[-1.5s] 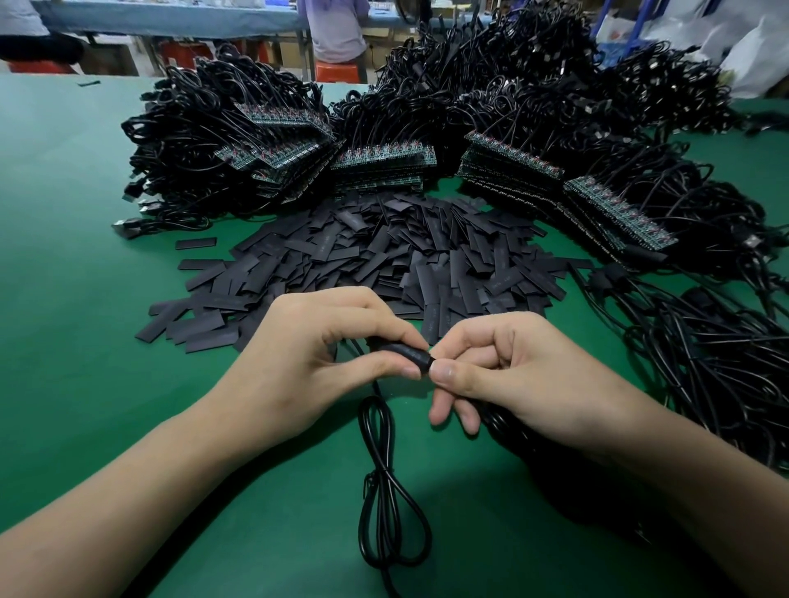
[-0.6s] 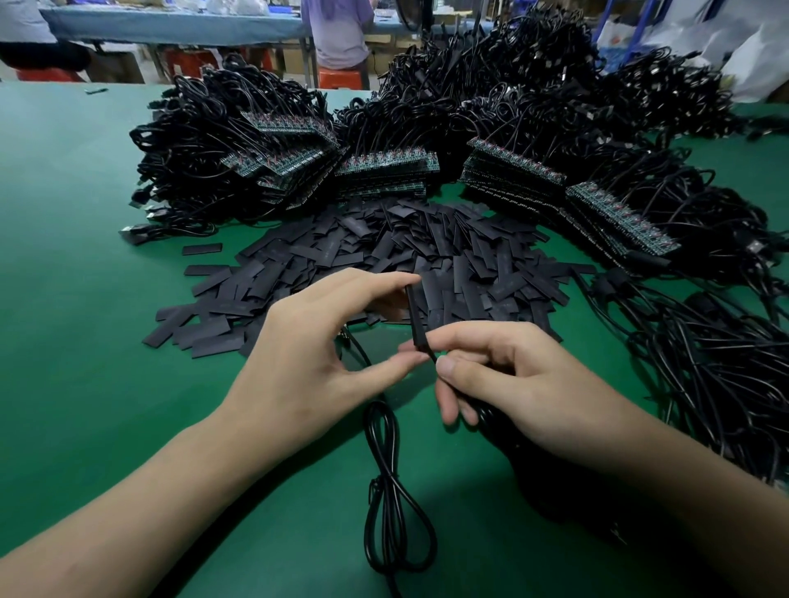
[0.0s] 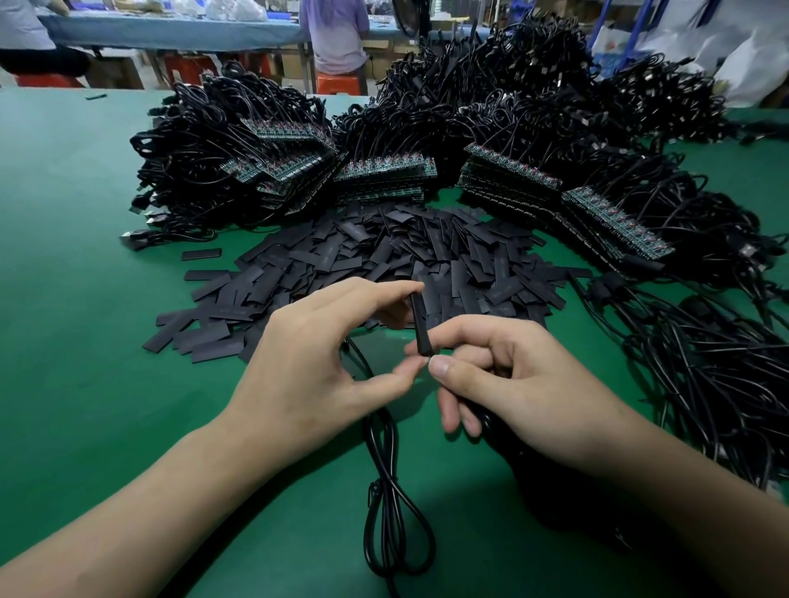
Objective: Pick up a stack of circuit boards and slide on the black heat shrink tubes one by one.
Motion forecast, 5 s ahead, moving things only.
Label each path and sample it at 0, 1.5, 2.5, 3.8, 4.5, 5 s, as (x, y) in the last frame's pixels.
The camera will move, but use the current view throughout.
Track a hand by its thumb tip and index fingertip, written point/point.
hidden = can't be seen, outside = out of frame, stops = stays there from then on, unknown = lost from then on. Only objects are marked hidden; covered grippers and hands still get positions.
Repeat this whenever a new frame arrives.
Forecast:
black USB cable with small circuit board: (387, 486) (459, 492) (529, 480) (547, 473) (550, 483) (537, 473)
black heat shrink tube: hidden hidden (379, 342) (398, 337) (399, 362) (404, 357)
left hand: (415, 355)/(416, 284) (378, 308)/(380, 318) (387, 332)/(369, 338) (415, 351)/(415, 327) (417, 378)/(414, 350) (418, 371)/(418, 344)
right hand: (432, 358)/(411, 359) (435, 339)/(435, 353) (436, 339)/(448, 351) (446, 347)/(461, 389) (438, 368)/(462, 404) (446, 358)/(442, 387)

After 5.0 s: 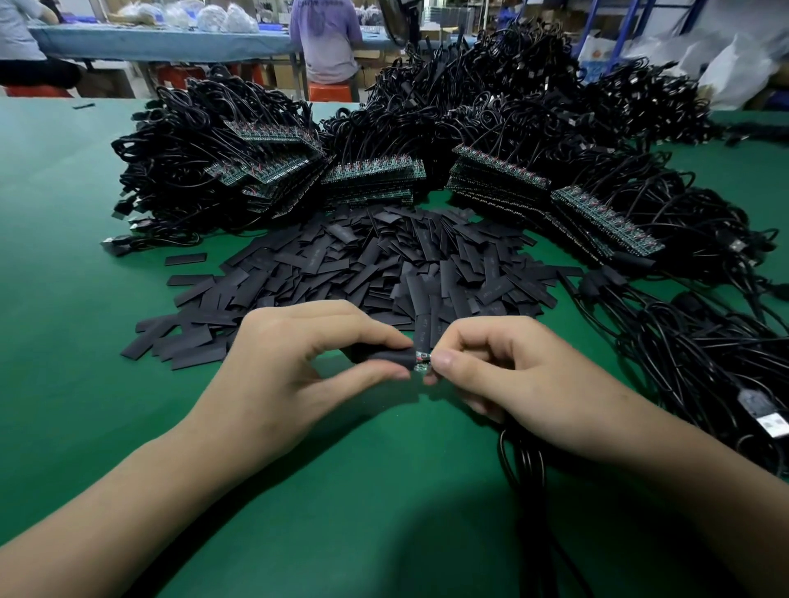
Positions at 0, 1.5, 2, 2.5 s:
black USB cable with small circuit board: (529, 475) (489, 475) (493, 471) (730, 315)
black heat shrink tube: (390, 358) (397, 318) (395, 317) (594, 165)
left hand: (404, 372)/(405, 344) (416, 359)/(395, 286) (403, 348)/(389, 280) (388, 319)/(381, 312)
right hand: (433, 357)/(430, 388) (422, 364)/(415, 368) (425, 362)/(412, 355) (634, 194)/(615, 179)

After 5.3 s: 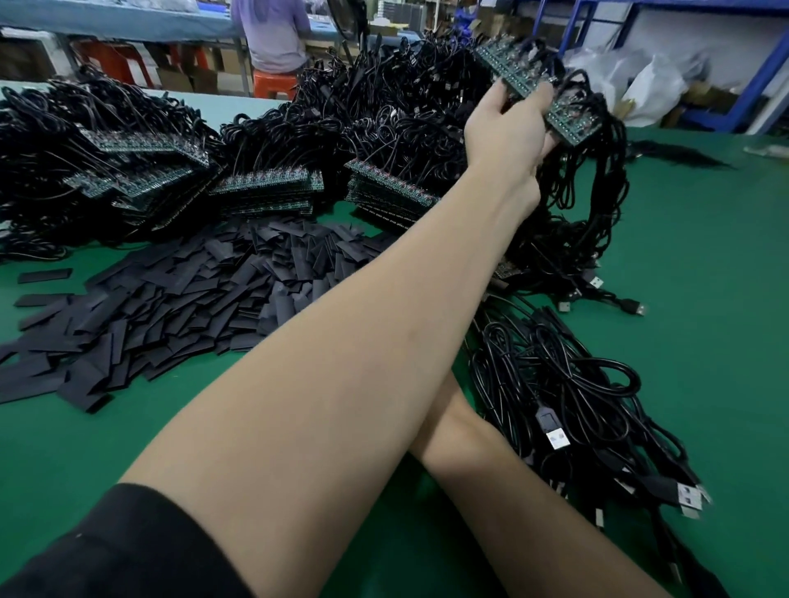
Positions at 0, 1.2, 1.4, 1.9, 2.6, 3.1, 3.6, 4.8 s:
green circuit board strip with cables: hidden hidden hidden (232, 370) (164, 363) (168, 368) (179, 367) (126, 404)
small circuit board with black cable: hidden hidden hidden hidden hidden hidden (130, 367) (324, 94)

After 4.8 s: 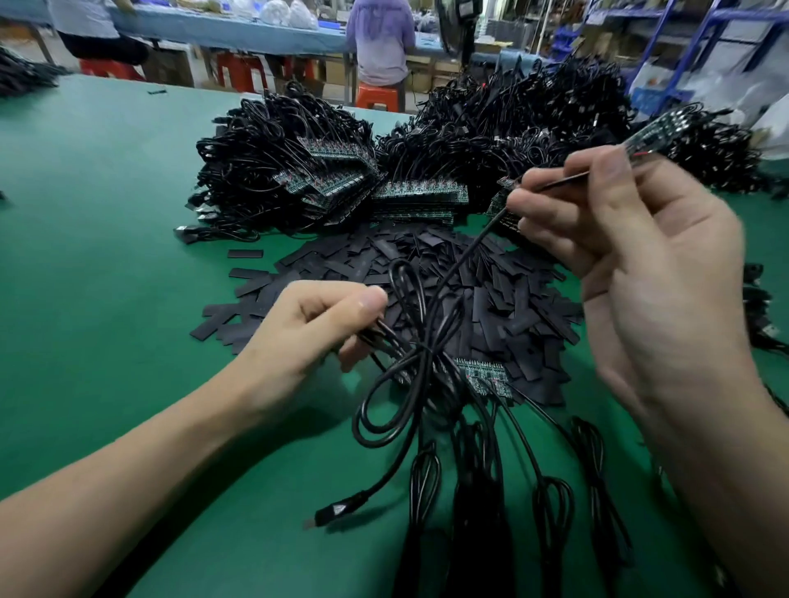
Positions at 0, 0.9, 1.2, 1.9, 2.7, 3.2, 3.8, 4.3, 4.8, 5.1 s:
small circuit board with black cable: (657, 133) (559, 180) (602, 165) (603, 183) (528, 200) (533, 233) (537, 267) (499, 304) (472, 321) (473, 325)
left hand: (389, 294)/(360, 355) (413, 358)/(409, 300) (443, 381)/(388, 295) (440, 414)/(429, 426) (445, 373)/(426, 404) unknown
right hand: (601, 158)/(569, 170) (524, 207)/(503, 229) (559, 188)/(536, 214) (558, 204)/(538, 228) (487, 228)/(469, 235) unknown

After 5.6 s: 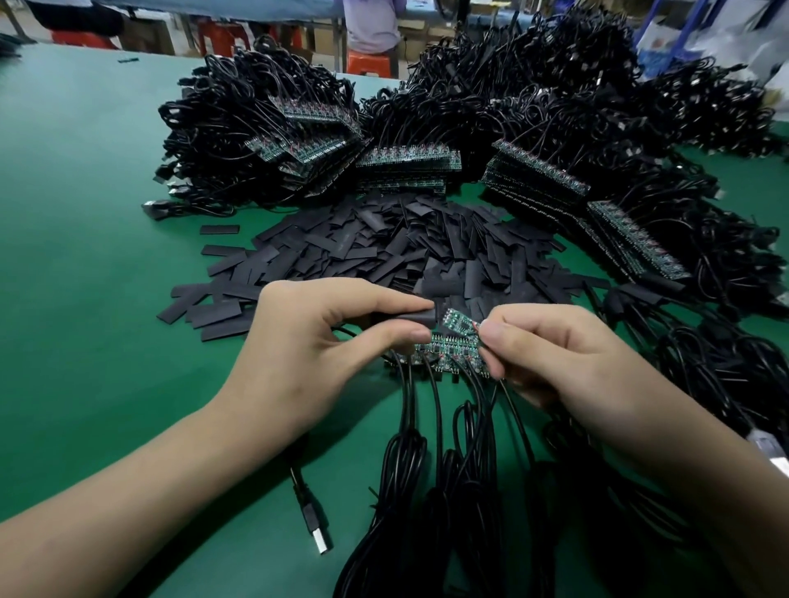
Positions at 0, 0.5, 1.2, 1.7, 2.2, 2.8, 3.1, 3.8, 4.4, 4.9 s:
green circuit board strip with cables: (444, 354) (444, 354) (444, 354) (444, 354) (444, 354) (444, 354) (444, 354) (444, 354) (442, 362) (408, 351)
small circuit board with black cable: (461, 324) (455, 355) (452, 350) (453, 353) (445, 335) (437, 333) (434, 334) hidden hidden hidden
black heat shrink tube: (411, 318) (408, 350) (416, 349) (419, 353) (424, 317) (428, 307) (425, 309) hidden hidden hidden
left hand: (424, 328)/(428, 298) (431, 368)/(438, 327) (436, 362)/(441, 334) (438, 362)/(440, 333) (443, 341)/(429, 279) (429, 335)/(425, 250) (425, 339)/(428, 260) (398, 336)/(380, 341) (403, 374)/(370, 392) (399, 324)/(373, 343)
right hand: (482, 322)/(500, 384) (472, 345)/(502, 402) (462, 361)/(459, 393) (456, 360)/(461, 382) (457, 347)/(443, 366) (445, 354)/(428, 363) (451, 358)/(426, 369) unknown

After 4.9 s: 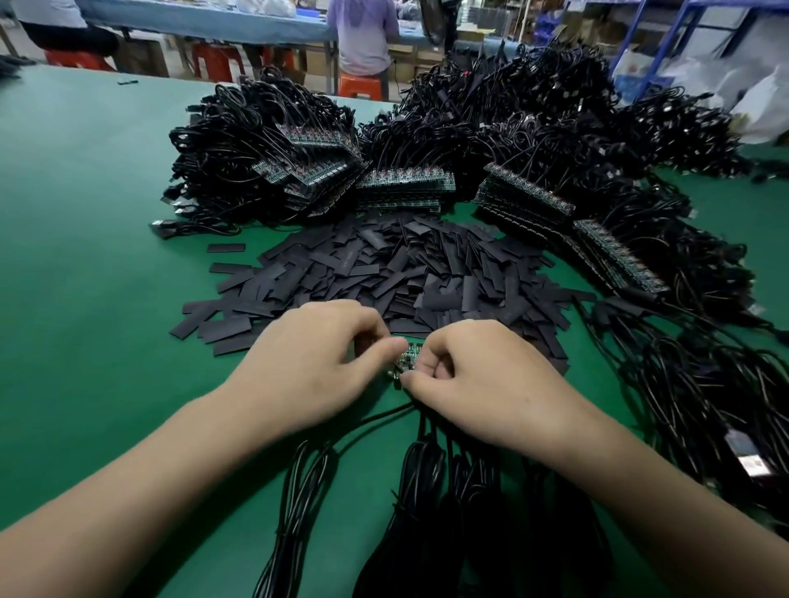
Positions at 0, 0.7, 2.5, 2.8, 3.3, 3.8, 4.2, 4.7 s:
green circuit board strip with cables: (417, 361) (444, 330) (446, 373) stops
small circuit board with black cable: hidden hidden (527, 275) (454, 317) (457, 310) (447, 345) (446, 352) (446, 357)
black heat shrink tube: hidden hidden hidden (433, 335) (413, 333) (407, 338) (408, 340) (407, 347)
left hand: (406, 336)/(380, 355) (407, 312)/(411, 318) (398, 261)/(396, 263) (435, 327)/(441, 330) (432, 344)/(431, 321) (423, 349)/(428, 333) (419, 352)/(424, 332) (421, 357)/(426, 337)
right hand: (401, 368)/(430, 384) (411, 316)/(412, 323) (525, 308)/(531, 332) (445, 330)/(448, 361) (459, 320)/(444, 357) (454, 351)/(466, 395) (453, 356)/(470, 404) (458, 357)/(479, 404)

